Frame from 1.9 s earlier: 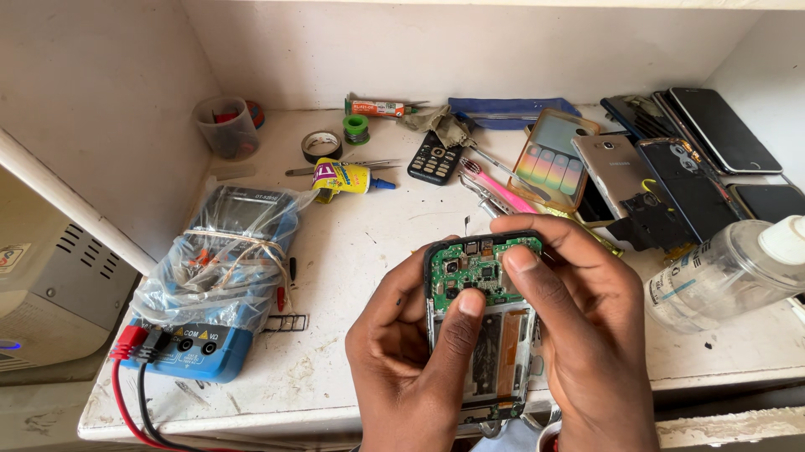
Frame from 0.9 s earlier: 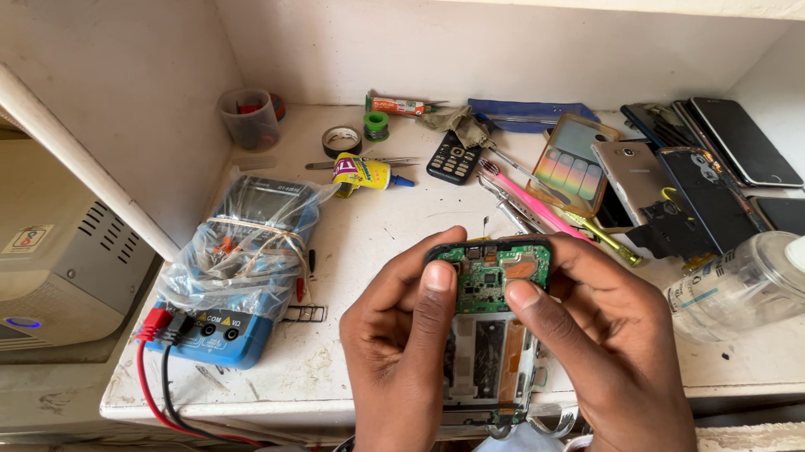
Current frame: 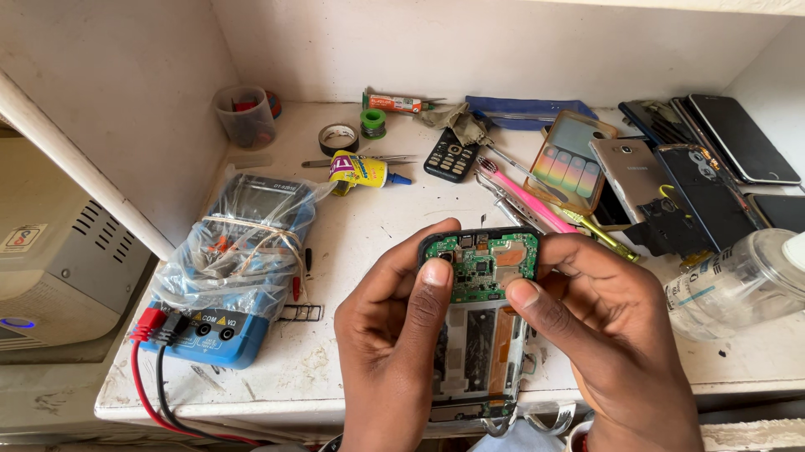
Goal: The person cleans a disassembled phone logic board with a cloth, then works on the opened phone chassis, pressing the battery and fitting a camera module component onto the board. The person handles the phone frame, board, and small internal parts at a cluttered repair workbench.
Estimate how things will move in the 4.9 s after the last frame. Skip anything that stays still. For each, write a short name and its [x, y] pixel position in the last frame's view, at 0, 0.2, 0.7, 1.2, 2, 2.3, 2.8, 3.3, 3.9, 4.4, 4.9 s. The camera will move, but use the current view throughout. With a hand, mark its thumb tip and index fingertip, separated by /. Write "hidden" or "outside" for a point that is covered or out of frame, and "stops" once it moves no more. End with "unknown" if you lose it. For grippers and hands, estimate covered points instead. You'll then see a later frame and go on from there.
opened phone chassis with green logic board: [479, 323] [480, 321] [473, 317] [469, 324] [473, 324] [474, 326] [477, 321] [464, 305] [463, 312] [462, 312] [452, 304]
left hand: [442, 267]/[452, 228] [458, 273]/[455, 229] [474, 286]/[452, 228] [463, 279]/[443, 225] [414, 268]/[456, 249] [410, 255]/[442, 301] [407, 244]/[457, 269] [450, 266]/[460, 249] [464, 273]/[466, 242] [460, 266]/[466, 241] [446, 258]/[455, 238]
right hand: [522, 291]/[510, 262] [519, 287]/[510, 261] [521, 295]/[503, 258] [512, 330]/[495, 247] [522, 293]/[507, 256] [520, 296]/[503, 257] [518, 287]/[503, 248] [492, 274]/[516, 203] [488, 265]/[467, 217] [479, 260]/[464, 230] [471, 264]/[454, 226]

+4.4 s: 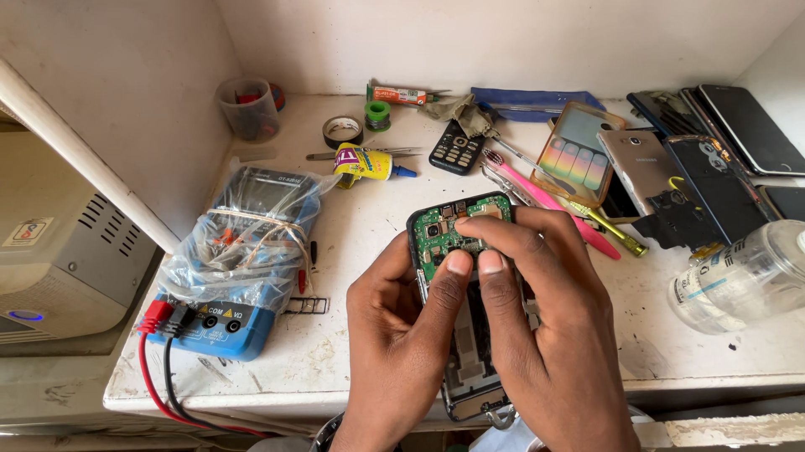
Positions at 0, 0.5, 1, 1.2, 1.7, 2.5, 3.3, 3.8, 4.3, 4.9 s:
opened phone chassis with green logic board: [468, 305] [458, 297] [455, 287] [449, 282] [415, 271] [354, 251] [400, 253] [403, 253] [400, 254] [410, 255]
silver phone battery with yellow edges: hidden hidden hidden hidden [495, 272] [485, 249] [552, 193] [455, 222] [445, 236] [446, 265]
left hand: [466, 260]/[472, 234] [452, 251]/[460, 231] [434, 233]/[446, 214] [345, 224]/[459, 201] [324, 225]/[406, 185] [247, 211]/[340, 167] [309, 204]/[387, 168] [321, 201]/[400, 176] [324, 207]/[393, 167] [339, 194]/[440, 173]
right hand: [485, 254]/[470, 223] [477, 257]/[460, 219] [501, 307]/[538, 193] [486, 292]/[524, 193] [567, 252]/[553, 214] [467, 271]/[507, 205] [586, 191]/[578, 166] [478, 212]/[490, 177] [464, 224]/[462, 183] [458, 248]/[436, 194]

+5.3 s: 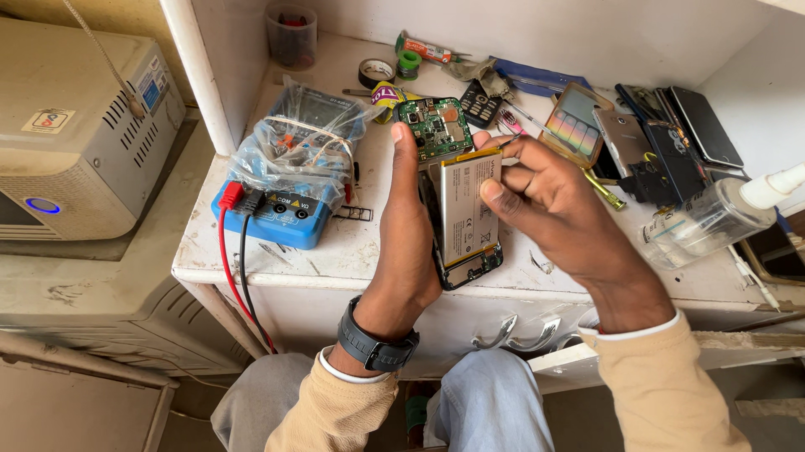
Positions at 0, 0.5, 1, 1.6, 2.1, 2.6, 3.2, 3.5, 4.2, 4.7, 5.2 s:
opened phone chassis with green logic board: [443, 192] [460, 195] [478, 195] [482, 202] [488, 204] [490, 205] [490, 208] [492, 208] [497, 215] stops
silver phone battery with yellow edges: [470, 207] [467, 214] [483, 226] [483, 231] [487, 234] [489, 237] [489, 237] [490, 237] [494, 243] stops
left hand: [396, 128]/[482, 125] [402, 138]/[472, 122] [485, 187]/[501, 156] [487, 187]/[502, 168] [493, 198]/[518, 161] [499, 199]/[513, 167] [497, 195]/[513, 173] [499, 198]/[515, 174] [508, 206]/[525, 171] [516, 210]/[534, 170] [515, 206]/[531, 175]
right hand: [488, 191]/[472, 142] [478, 209]/[500, 146] [492, 223]/[551, 132] [501, 225]/[556, 140] [519, 219]/[544, 190] [520, 214]/[529, 170] [521, 208]/[540, 153] [528, 204]/[545, 169] [527, 209]/[528, 180] [538, 212]/[538, 198] [537, 217]/[533, 186]

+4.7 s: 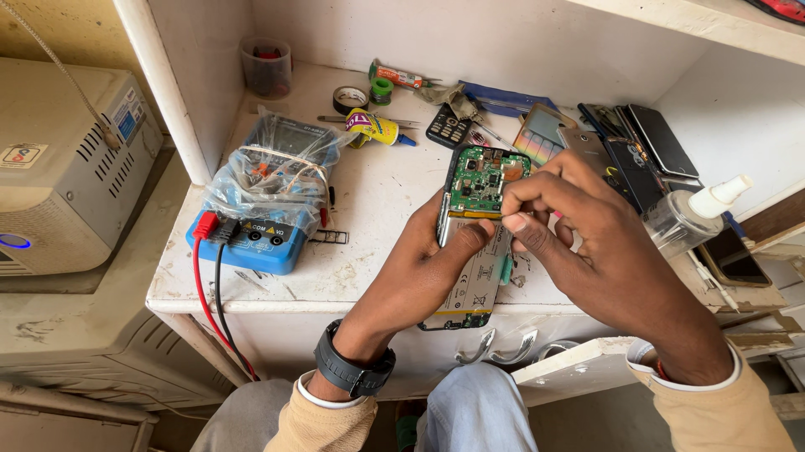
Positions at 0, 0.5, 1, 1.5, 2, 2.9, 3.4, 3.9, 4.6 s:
opened phone chassis with green logic board: [474, 235] [473, 234] [470, 233] [471, 233] [472, 234] [477, 237] [488, 240] [476, 239] [456, 234]
silver phone battery with yellow edges: [472, 264] [471, 262] [468, 260] [469, 260] [470, 261] [473, 266] [480, 270] [473, 267] [456, 259]
left hand: [488, 226]/[503, 188] [487, 223]/[501, 192] [480, 221]/[493, 200] [483, 222]/[498, 193] [483, 221]/[496, 197] [484, 226]/[499, 200] [500, 237]/[514, 191] [489, 227]/[500, 202] [464, 215]/[476, 201]
right hand: [508, 228]/[508, 215] [508, 232]/[502, 204] [500, 245]/[491, 204] [502, 239]/[499, 204] [501, 241]/[497, 198] [517, 222]/[540, 163] [519, 213]/[512, 184] [509, 209]/[492, 189] [483, 197]/[472, 189]

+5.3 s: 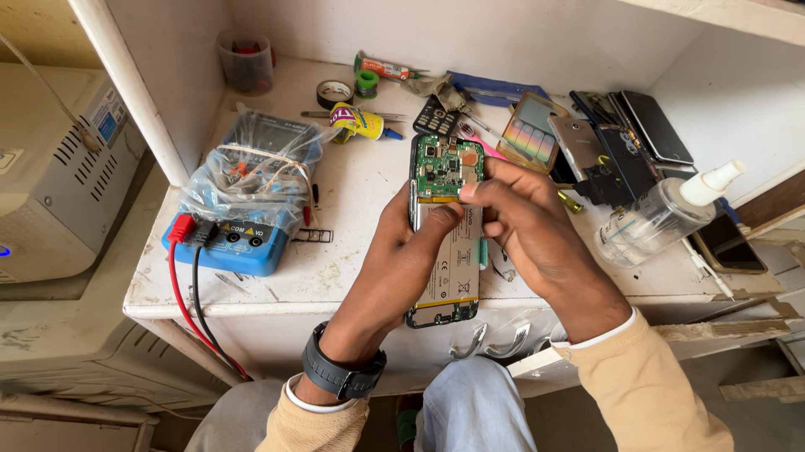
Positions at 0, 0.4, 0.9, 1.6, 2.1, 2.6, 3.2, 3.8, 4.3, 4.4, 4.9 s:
opened phone chassis with green logic board: [445, 229] [440, 228] [429, 217] [407, 208] [409, 213] [414, 212] [415, 220] [415, 227] stops
silver phone battery with yellow edges: [447, 254] [443, 252] [435, 239] [413, 217] [420, 230] [422, 230] [422, 240] [425, 249] [423, 254] stops
left hand: [453, 209]/[465, 188] [445, 204]/[457, 183] [430, 196]/[441, 151] [408, 188]/[412, 146] [412, 195]/[409, 142] [420, 197]/[422, 141] [426, 179]/[432, 157] [423, 189]/[430, 164] [419, 194]/[429, 181] [416, 195]/[427, 179] [414, 194]/[435, 185]
right hand: [472, 191]/[459, 177] [460, 191]/[448, 177] [446, 251]/[479, 195] [402, 298]/[414, 231] [461, 278]/[494, 216] [463, 254]/[476, 209] [465, 267]/[478, 206] [470, 276]/[489, 208] [470, 283]/[488, 212] [470, 283]/[490, 213] [475, 284]/[495, 215]

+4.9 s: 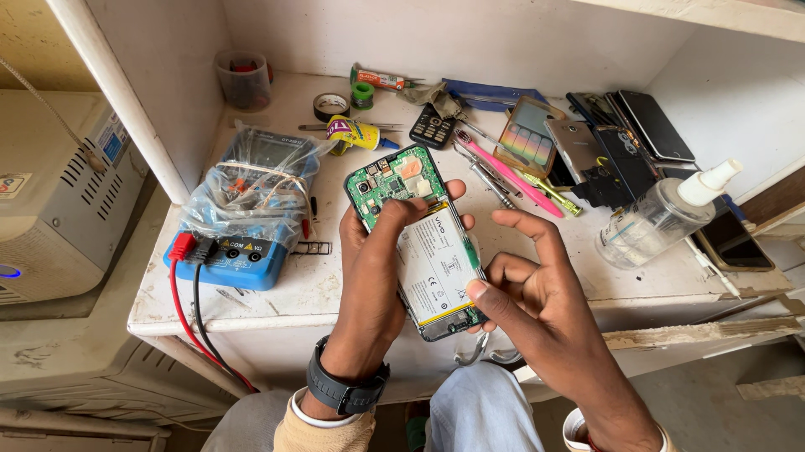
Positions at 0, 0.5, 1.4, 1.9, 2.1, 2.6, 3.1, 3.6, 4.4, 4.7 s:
opened phone chassis with green logic board: [418, 240] [416, 240] [425, 248] [436, 254] [437, 249] [449, 248] [448, 250] [446, 251] stops
silver phone battery with yellow edges: [429, 262] [427, 263] [445, 277] [454, 281] [455, 277] [460, 278] [457, 279] stops
left hand: [411, 203]/[431, 193] [422, 209]/[438, 188] [460, 240]/[451, 198] [455, 239]/[457, 208] [452, 234]/[451, 214] [455, 222]/[461, 192] [449, 220]/[456, 197] [432, 214]/[448, 201] [402, 203]/[440, 201] [436, 204]/[453, 194]
right hand: [476, 290]/[494, 220] [475, 291]/[494, 221] [483, 299]/[500, 230] [490, 302]/[504, 232] [485, 292]/[514, 211] [491, 225]/[496, 197] [475, 217]/[487, 193] [467, 212]/[476, 192] [468, 208]/[470, 193] [464, 212]/[467, 197]

